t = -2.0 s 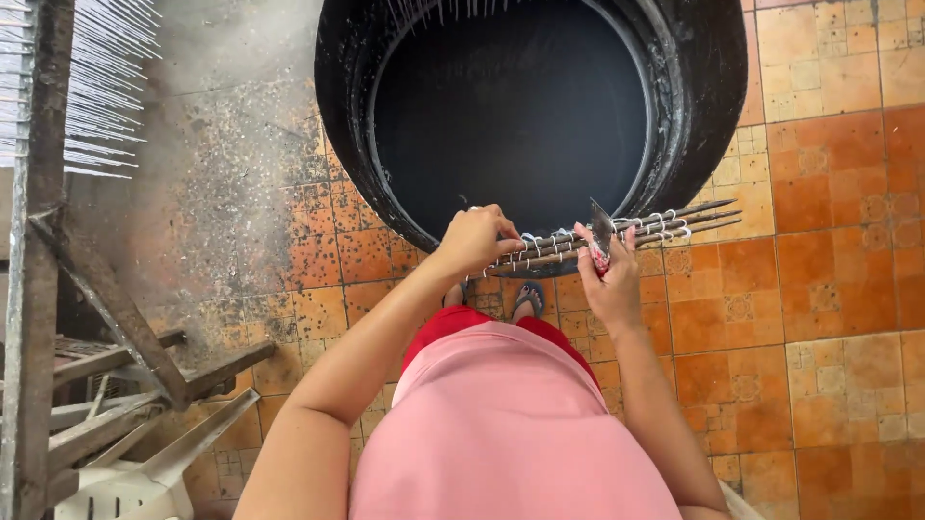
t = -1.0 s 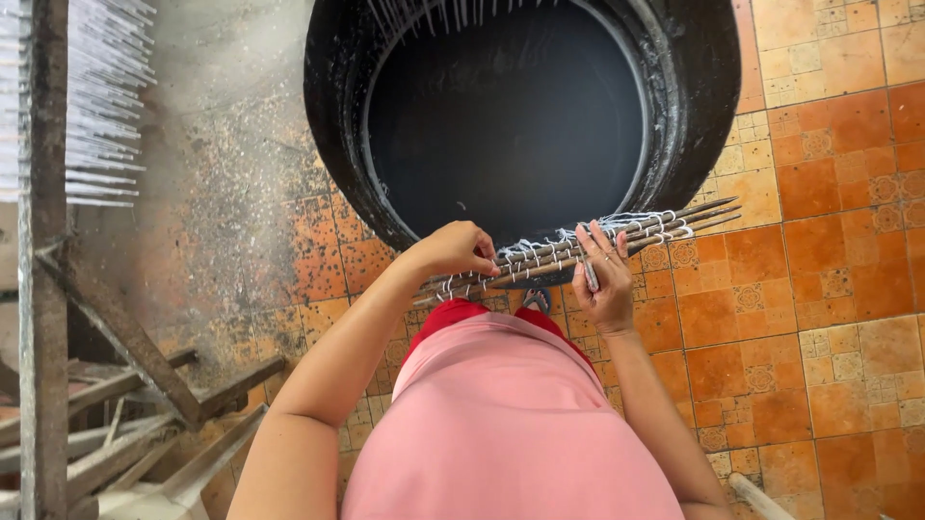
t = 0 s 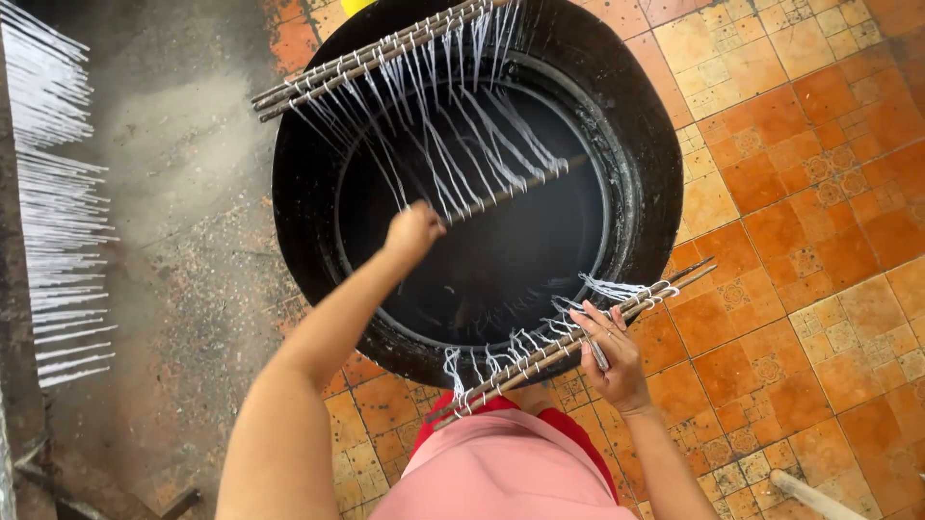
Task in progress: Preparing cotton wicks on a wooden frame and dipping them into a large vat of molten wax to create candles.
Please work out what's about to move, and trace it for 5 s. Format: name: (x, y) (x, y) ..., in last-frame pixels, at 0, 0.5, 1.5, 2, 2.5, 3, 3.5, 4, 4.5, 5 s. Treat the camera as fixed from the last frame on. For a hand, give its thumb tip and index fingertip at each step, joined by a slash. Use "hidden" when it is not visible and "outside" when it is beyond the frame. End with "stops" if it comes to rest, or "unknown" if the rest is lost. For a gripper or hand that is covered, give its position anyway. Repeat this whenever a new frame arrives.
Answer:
wooden stick with white wicks: (494, 198) (512, 221) (513, 179) (519, 175) (523, 184) (510, 174) (519, 176) (516, 179) stops
metal scraper with red-wrapped wooden handle: (597, 351) (630, 366) (728, 342) (699, 368) (678, 419) (679, 416) (677, 408) (679, 406) (677, 404) (691, 394)
left hand: (443, 228)/(437, 225) (460, 250)/(455, 248) (452, 221)/(446, 218) (462, 217)/(457, 214) (466, 220)/(462, 218) (455, 211)/(450, 208) (466, 212)/(462, 210) stops
right hand: (587, 342)/(572, 321) (607, 346)/(593, 345) (700, 332)/(695, 335) (690, 371)/(683, 384) (664, 427)/(668, 437) (663, 423)/(669, 435) (663, 417)/(670, 430) (666, 412)/(664, 428) (665, 411)/(663, 425) (674, 411)/(679, 410)

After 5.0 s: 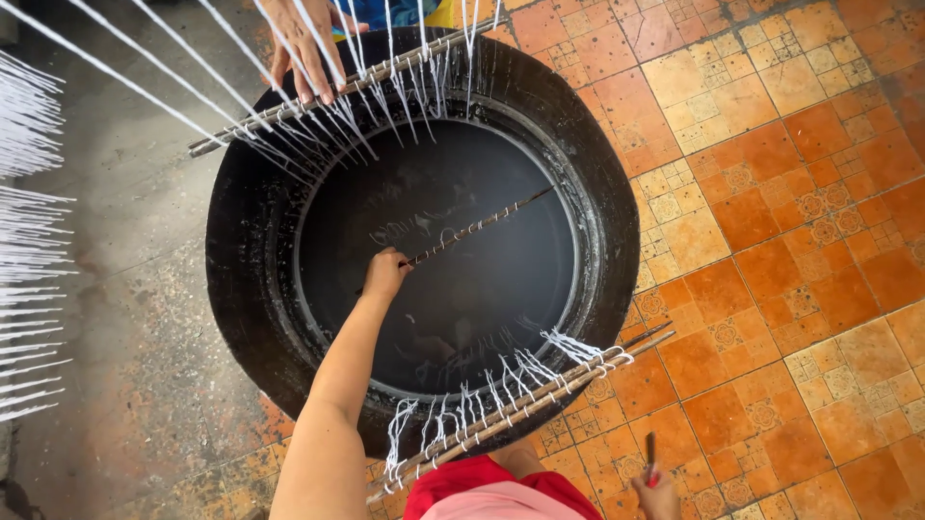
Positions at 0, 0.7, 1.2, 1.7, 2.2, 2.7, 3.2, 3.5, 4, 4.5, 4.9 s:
wooden stick with white wicks: (465, 233) (440, 243) (418, 275) (398, 312) (392, 330) (412, 325) (419, 332) (417, 333) (387, 341) (382, 352) (378, 359)
metal scraper with red-wrapped wooden handle: (650, 462) (520, 187) (495, 228) (522, 262) (506, 280) (509, 292) (520, 295) (515, 301) (512, 292) (508, 301) (517, 298)
left hand: (411, 267)/(408, 265) (346, 284)/(338, 275) (317, 316)/(307, 308) (284, 356)/(273, 351) (278, 389)/(254, 378) (393, 347)/(382, 333) (336, 349)/(321, 336) (331, 359)/(325, 345) (239, 388)/(232, 367) (244, 398)/(243, 391) (196, 425)/(201, 397)
right hand: (631, 480)/(637, 480) (512, 226)/(528, 201) (490, 261)/(509, 231) (532, 297)/(527, 252) (515, 308)/(509, 276) (515, 325)/(512, 293) (525, 327)/(523, 292) (511, 335)/(527, 303) (506, 329)/(526, 292) (501, 340)/(518, 299) (510, 333)/(529, 301)

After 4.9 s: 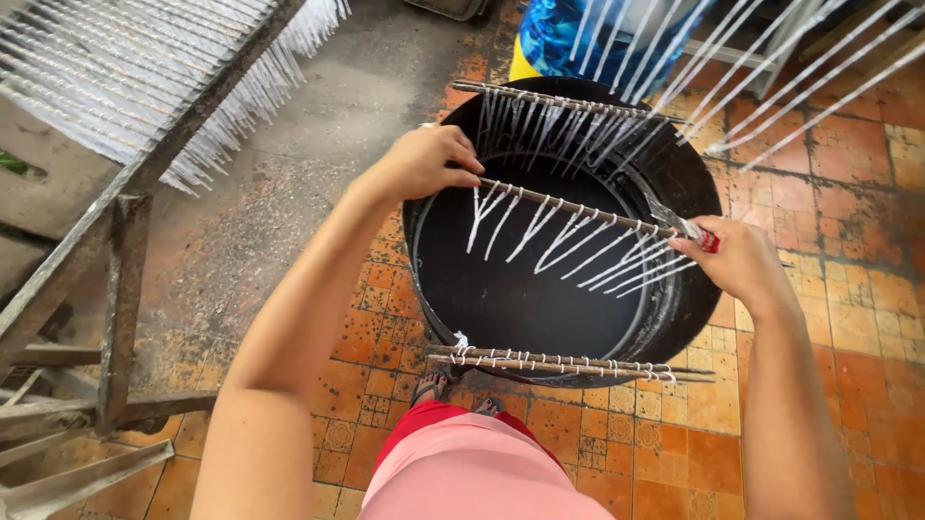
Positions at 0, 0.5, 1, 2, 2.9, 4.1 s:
wooden stick with white wicks: (590, 211) (601, 209) (614, 179) (638, 128) (640, 126) (628, 140)
metal scraper with red-wrapped wooden handle: (684, 227) (692, 222) (662, 252) (602, 269) (594, 252) (578, 215)
left hand: (478, 181)/(481, 173) (466, 176)/(470, 173) (455, 156)/(457, 155) (447, 127)/(451, 128) (447, 139)/(449, 142) (447, 159)/(451, 160)
right hand: (672, 241)/(682, 239) (684, 242)/(689, 228) (650, 262)/(655, 264) (601, 278)/(610, 285) (591, 268)/(601, 271) (577, 227)/(583, 231)

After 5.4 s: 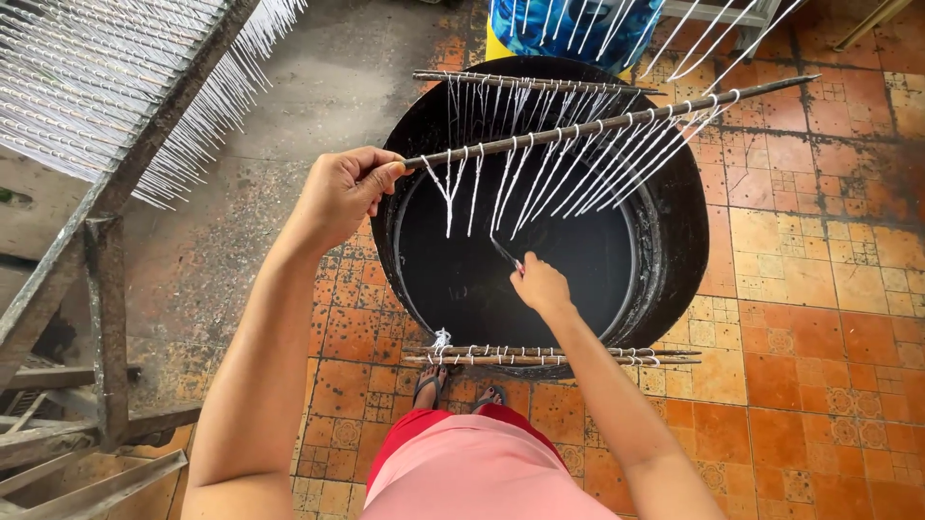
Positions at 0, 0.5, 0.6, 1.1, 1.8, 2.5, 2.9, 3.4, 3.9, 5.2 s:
wooden stick with white wicks: (590, 127) (592, 128) (595, 127) (599, 128) (616, 132) (619, 134) (625, 133) (616, 148) (604, 156) (623, 122)
metal scraper with red-wrapped wooden handle: (512, 260) (479, 215) (474, 232) (481, 273) (474, 266) (497, 222) (483, 272) (604, 196) (566, 202) (566, 259)
left hand: (397, 166)/(405, 168) (403, 170)/(410, 170) (402, 169)/(411, 171) (408, 170)/(416, 172) (420, 173)/(428, 174) (425, 173)/(432, 174) (430, 170)/(437, 171) (427, 177)/(436, 177) (430, 178)/(438, 182) (417, 155)/(424, 156)
right hand: (520, 273)/(527, 274) (482, 231)/(490, 232) (480, 246)/(487, 247) (493, 290)/(503, 292) (479, 278)/(487, 279) (494, 234)/(502, 239) (492, 284)/(501, 284) (547, 201)/(552, 235) (518, 208)/(530, 243) (554, 280)/(559, 275)

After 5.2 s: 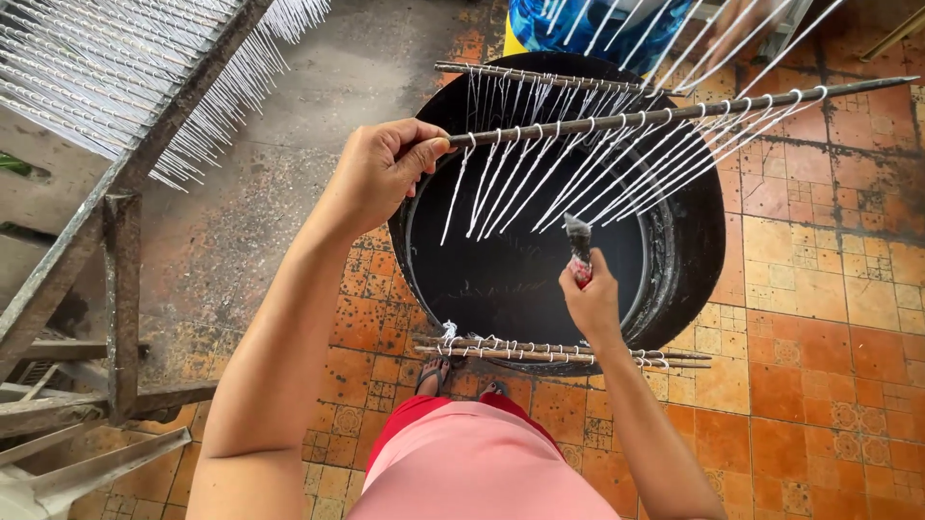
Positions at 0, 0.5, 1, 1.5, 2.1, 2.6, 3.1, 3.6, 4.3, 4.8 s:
wooden stick with white wicks: (650, 117) (651, 119) (652, 137) (654, 144) (646, 125) (643, 117) (624, 84) (505, 98) outside outside
metal scraper with red-wrapped wooden handle: (580, 256) (572, 245) (634, 191) (679, 188) (630, 233) (605, 225) (554, 262) (445, 234) (196, 332) (148, 229)
left hand: (441, 142)/(448, 144) (438, 147)/(445, 149) (441, 161)/(448, 163) (444, 163)/(451, 164) (418, 157)/(425, 156) (399, 163)/(407, 161) (374, 154)/(382, 155) (301, 182)/(315, 180) outside outside
right hand: (567, 276)/(572, 271) (565, 262)/(571, 256) (602, 192)/(596, 203) (638, 183)/(630, 197) (607, 244)/(616, 234) (592, 230)/(600, 227) (563, 287)/(566, 276) (443, 251)/(445, 248) (196, 352)/(170, 318) (136, 230)/(146, 232)

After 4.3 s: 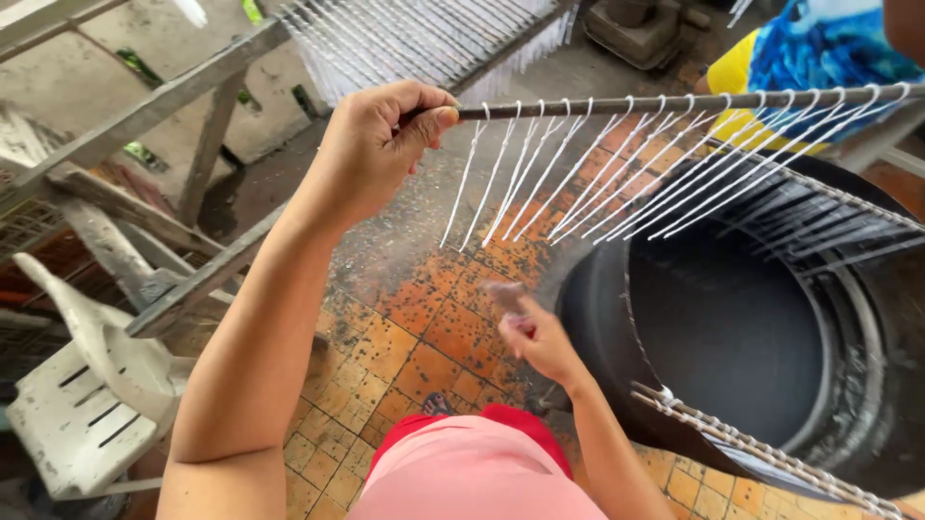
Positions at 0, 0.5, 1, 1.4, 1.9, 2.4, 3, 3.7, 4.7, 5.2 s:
wooden stick with white wicks: (679, 103) (478, 4) outside outside (261, 71) (320, 101) (332, 88) (341, 87) stops
metal scraper with red-wrapped wooden handle: (513, 311) (456, 201) (458, 52) outside (371, 34) (397, 126) (392, 118) (375, 90) (331, 140) (271, 144)
left hand: (452, 118)/(456, 121) (231, 60)/(240, 52) outside outside outside (222, 13)/(224, 15) (240, 4)/(251, 2) (264, 22)/(261, 28) (326, 142)/(330, 145) (275, 156)/(274, 165)
right hand: (506, 328)/(494, 290) (447, 199)/(453, 203) (431, 58)/(429, 63) outside (360, 29)/(356, 31) (384, 118)/(388, 123) (377, 111)/(384, 116) (379, 80)/(373, 90) (375, 93)/(382, 97) (395, 128)/(398, 129)

